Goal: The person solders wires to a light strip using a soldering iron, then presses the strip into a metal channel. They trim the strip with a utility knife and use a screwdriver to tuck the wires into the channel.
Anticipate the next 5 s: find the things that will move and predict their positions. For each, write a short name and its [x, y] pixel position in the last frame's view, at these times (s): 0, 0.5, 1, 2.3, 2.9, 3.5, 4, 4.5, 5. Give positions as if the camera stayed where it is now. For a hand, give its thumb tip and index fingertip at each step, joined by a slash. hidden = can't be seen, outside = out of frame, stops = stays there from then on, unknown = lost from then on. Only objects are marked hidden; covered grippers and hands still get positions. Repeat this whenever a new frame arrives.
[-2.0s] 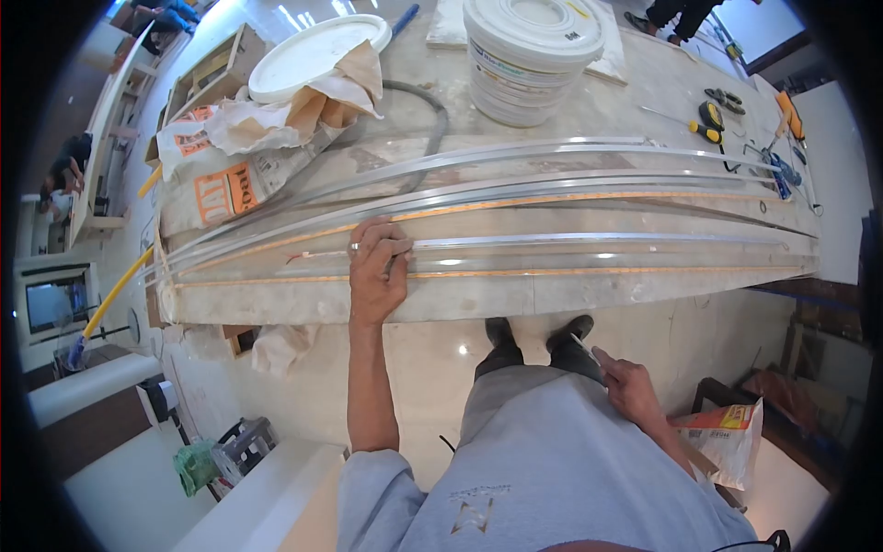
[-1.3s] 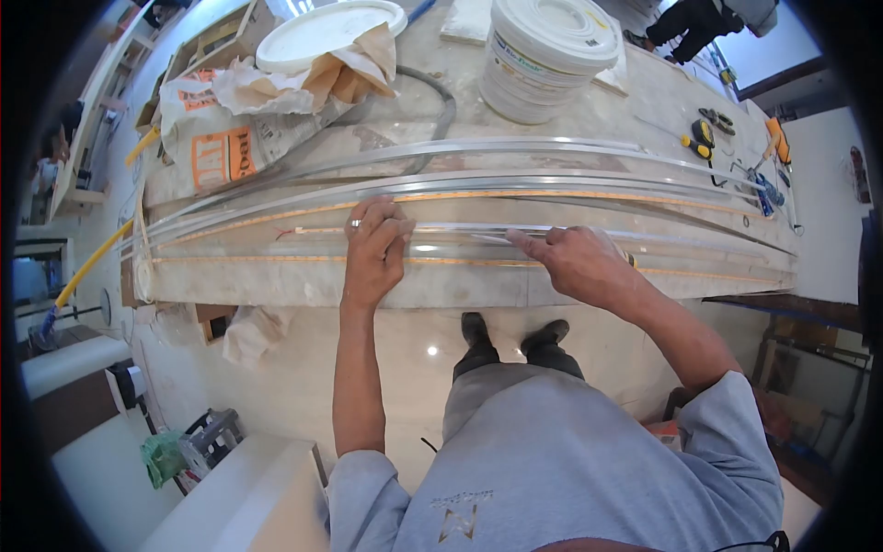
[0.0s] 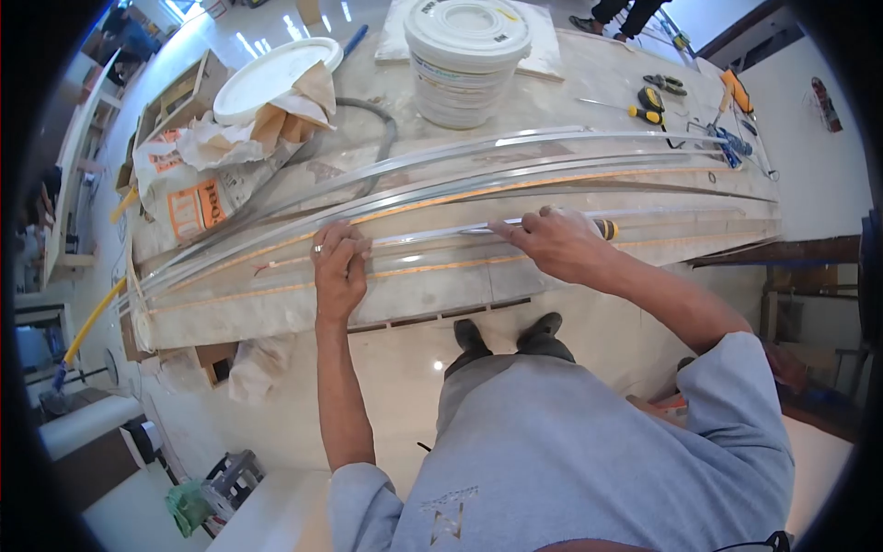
aluminium channel with LED strip: [462, 232] [497, 227] [505, 224] [456, 218] [472, 216] [520, 224] [620, 217] [675, 210] [672, 208]
screwdriver with yellow and black handle: [545, 228] [554, 232] [591, 225] [341, 248] [316, 241] [393, 282] [672, 346] [724, 288] [747, 281]
left hand: [359, 248]/[366, 242] [455, 237]/[460, 220] [456, 231]/[460, 222] [444, 231]/[436, 227] [446, 231]/[440, 202] [445, 238]/[444, 231] [571, 226]/[581, 202] [659, 226]/[666, 205] [658, 212]/[663, 202]
right hand: [538, 238]/[497, 216] [534, 238]/[503, 220] [576, 231]/[546, 213] [335, 259]/[322, 253] [319, 243]/[306, 247] [419, 288]/[408, 265] [671, 346]/[664, 346] [723, 288]/[716, 280] [748, 283]/[742, 276]

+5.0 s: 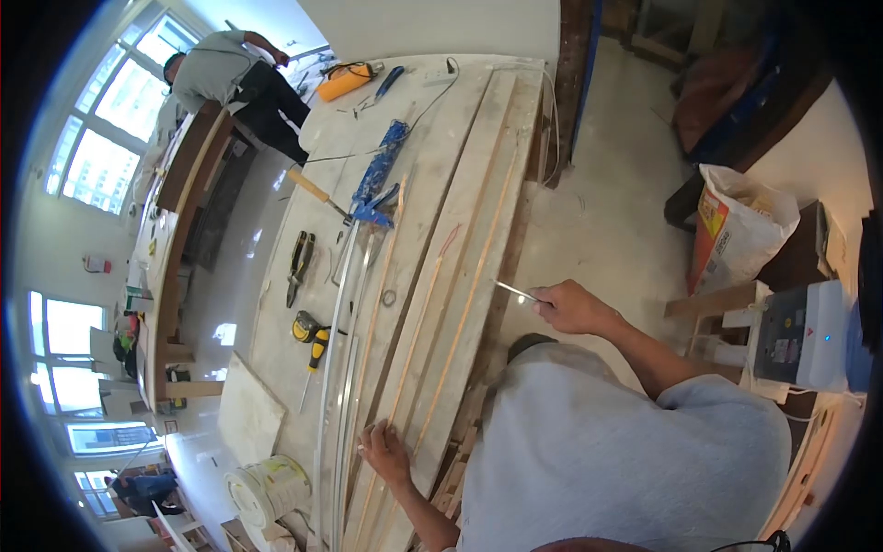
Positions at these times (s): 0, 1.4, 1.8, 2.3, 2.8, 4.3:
aluminium channel with LED strip: [402, 386] [309, 358] [320, 496] [402, 523] outside [514, 406]
screwdriver with yellow and black handle: [535, 299] [444, 143] stops
left hand: [391, 427]/[383, 418] [319, 418]/[302, 397] [376, 413]/[361, 384] outside/[397, 527] outside [524, 439]/[535, 442]
right hand: [537, 303]/[529, 297] [350, 261]/[330, 273] [376, 274]/[359, 295] [556, 332]/[514, 335] [598, 420]/[580, 427] [499, 395]/[505, 399]

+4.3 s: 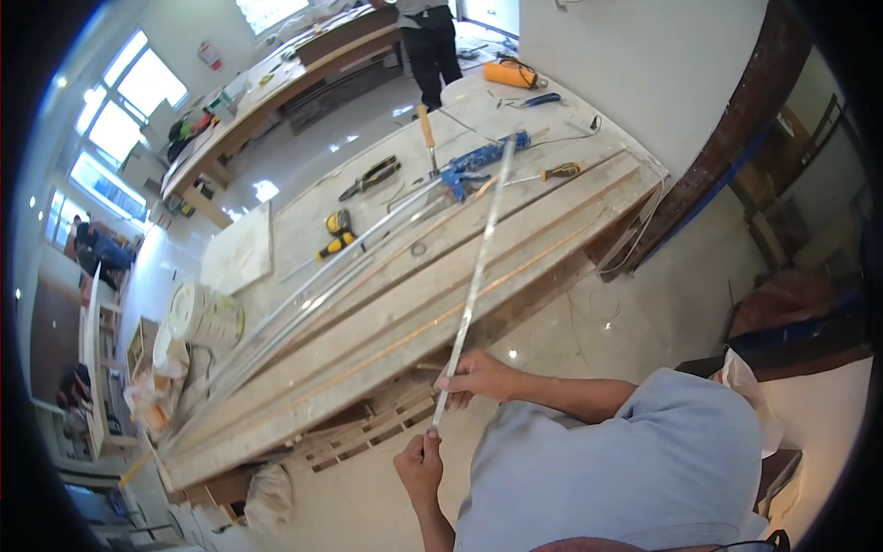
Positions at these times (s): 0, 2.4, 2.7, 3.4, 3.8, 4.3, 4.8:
aluminium channel with LED strip: [444, 396] hidden hidden [507, 396] [518, 383] stops
blue utility knife: [538, 101] hidden [639, 190] [549, 255] [528, 257] [500, 215] [477, 215]

